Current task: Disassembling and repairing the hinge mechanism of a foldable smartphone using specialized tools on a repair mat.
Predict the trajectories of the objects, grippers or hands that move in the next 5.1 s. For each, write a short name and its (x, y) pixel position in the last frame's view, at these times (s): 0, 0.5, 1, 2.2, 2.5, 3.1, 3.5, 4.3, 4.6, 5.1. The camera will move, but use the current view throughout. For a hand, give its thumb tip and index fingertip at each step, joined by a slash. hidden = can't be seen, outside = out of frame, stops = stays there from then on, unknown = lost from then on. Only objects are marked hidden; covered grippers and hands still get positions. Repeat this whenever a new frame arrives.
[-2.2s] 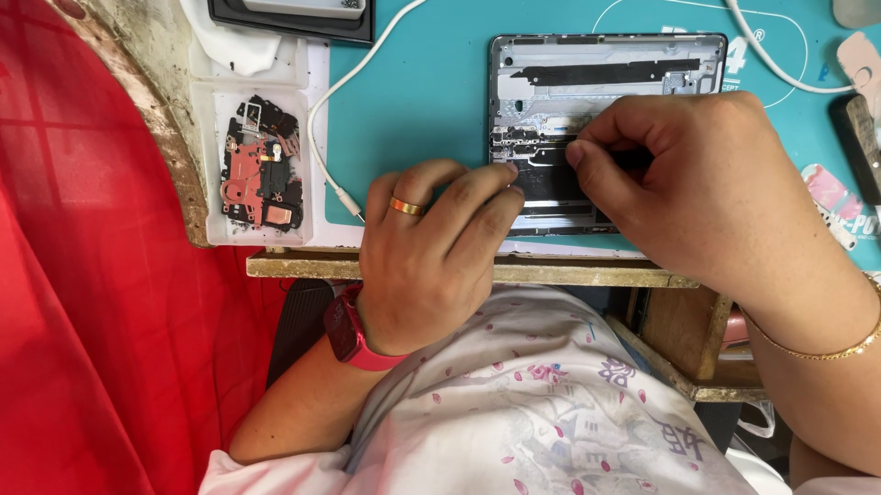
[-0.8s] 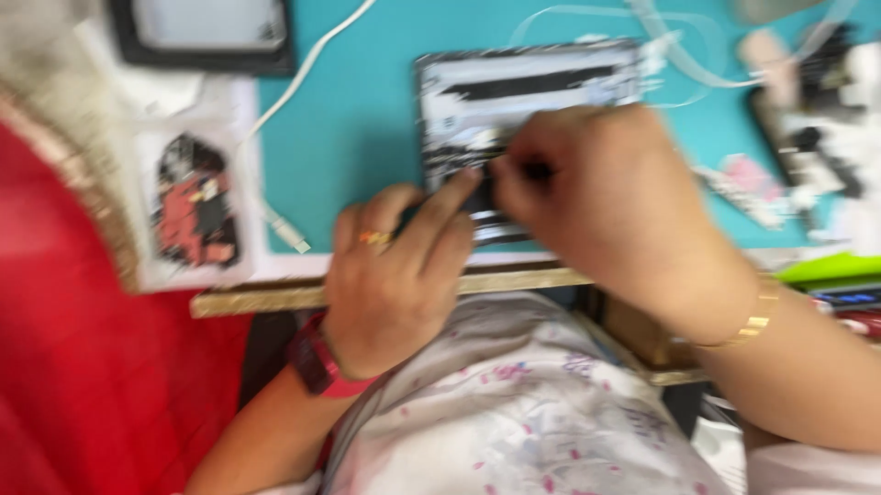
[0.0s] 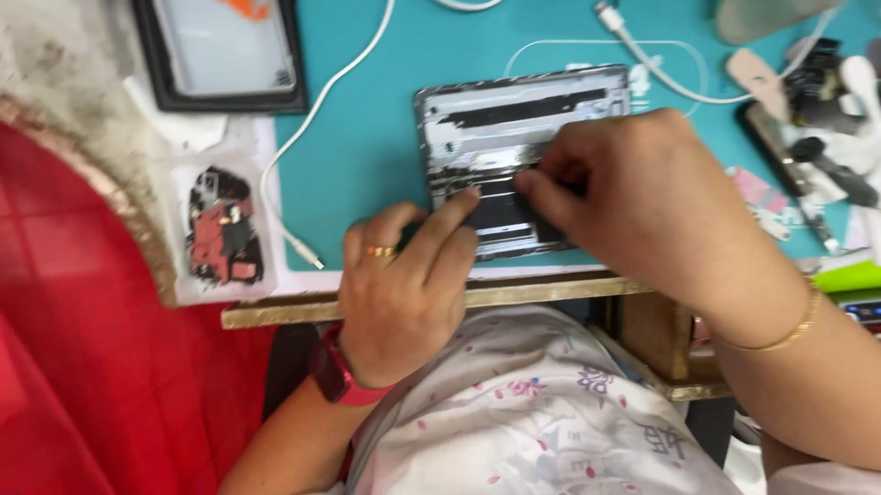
long black hinge strip: (505, 187) (515, 182) (518, 181) (532, 175) stops
left hand: (451, 237)/(469, 244) (448, 230)/(466, 240) (445, 226)/(464, 237) (443, 225)/(464, 242) (438, 228)/(465, 244) (435, 231)/(464, 244) (434, 232)/(464, 247) (505, 249)/(500, 197) stops
right hand: (526, 180)/(566, 199) (539, 172)/(572, 196) (538, 169)/(568, 197) (651, 116)/(686, 153) (689, 186)/(664, 169) (664, 194)/(629, 159) (635, 207)/(619, 167) (623, 91)/(616, 80) (627, 88)/(618, 82) (631, 72)/(629, 78)

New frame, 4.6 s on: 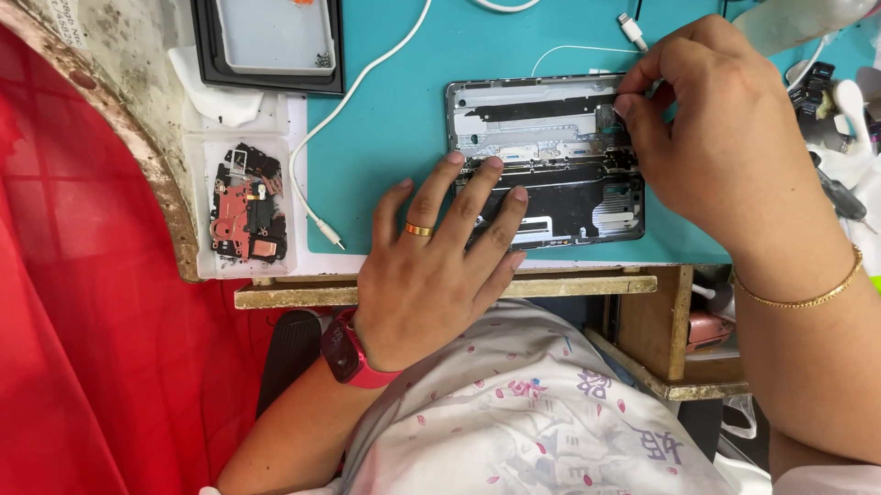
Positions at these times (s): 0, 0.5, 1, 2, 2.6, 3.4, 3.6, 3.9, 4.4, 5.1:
long black hinge strip: (542, 107) (542, 109) (543, 107) (541, 110) (597, 169) (547, 164) (546, 154) (539, 155) stops
left hand: (523, 244)/(522, 194) (522, 245)/(522, 192) (524, 243)/(523, 192) (523, 243)/(521, 195) (486, 234)/(452, 152) (493, 160)/(474, 101) (446, 171)/(443, 118) (413, 194)/(439, 150) (408, 193)/(448, 150) (416, 192)/(458, 150)
right hand: (641, 100)/(634, 94) (647, 86)/(645, 90) (637, 93)/(643, 97) (620, 95)/(618, 68) (671, 174)/(701, 110) (559, 149)/(561, 160) (558, 142)/(557, 155) (552, 138)/(564, 166) (555, 136)/(567, 165) (555, 133)/(560, 159)

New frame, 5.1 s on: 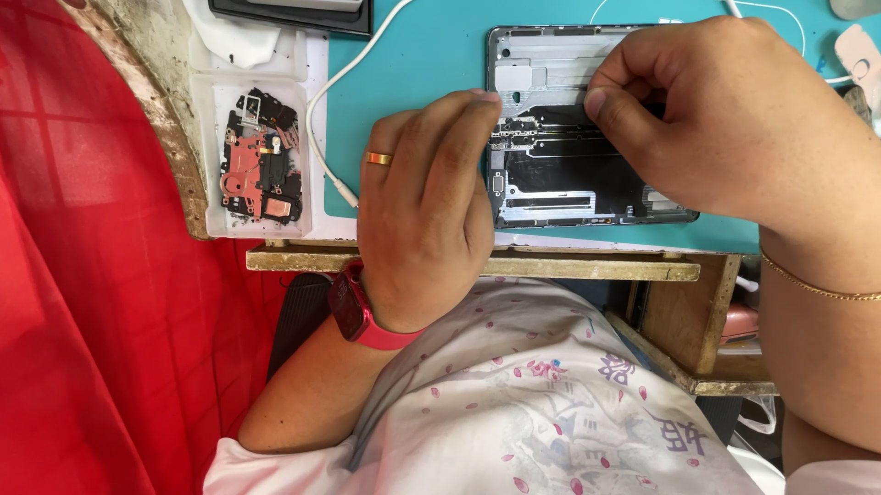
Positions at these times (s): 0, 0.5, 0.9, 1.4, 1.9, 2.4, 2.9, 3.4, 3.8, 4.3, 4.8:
open foldable phone chassis: (593, 127) (592, 126) (590, 125) (587, 124) (594, 124) (595, 124) (594, 122) (592, 124) (601, 122) (584, 126) (611, 119)
long black hinge strip: (584, 114) (581, 115) (579, 114) (560, 115) (583, 115) (593, 112) stops
curved metal tweezers: hidden hidden hidden hidden hidden hidden hidden (780, 163) (794, 169) (802, 185) (853, 193)
left hand: (445, 153)/(498, 106) (498, 158)/(530, 121) (502, 155)/(534, 119) (505, 152)/(533, 118) (496, 152)/(533, 118) (487, 147)/(534, 119) (484, 159)/(539, 119) (608, 240)/(649, 187) (635, 238)/(673, 199) (633, 263)/(697, 174) (442, 273)/(445, 264)
right hand: (607, 94)/(609, 125) (610, 98)/(609, 123) (614, 101)/(609, 129) (579, 104)/(610, 126) (616, 102)/(649, 102) (734, 58)/(766, 65) (718, 158)/(713, 94) (778, 208)/(756, 175) (796, 197)/(771, 181) (802, 168)/(804, 163) (831, 178)/(846, 163)

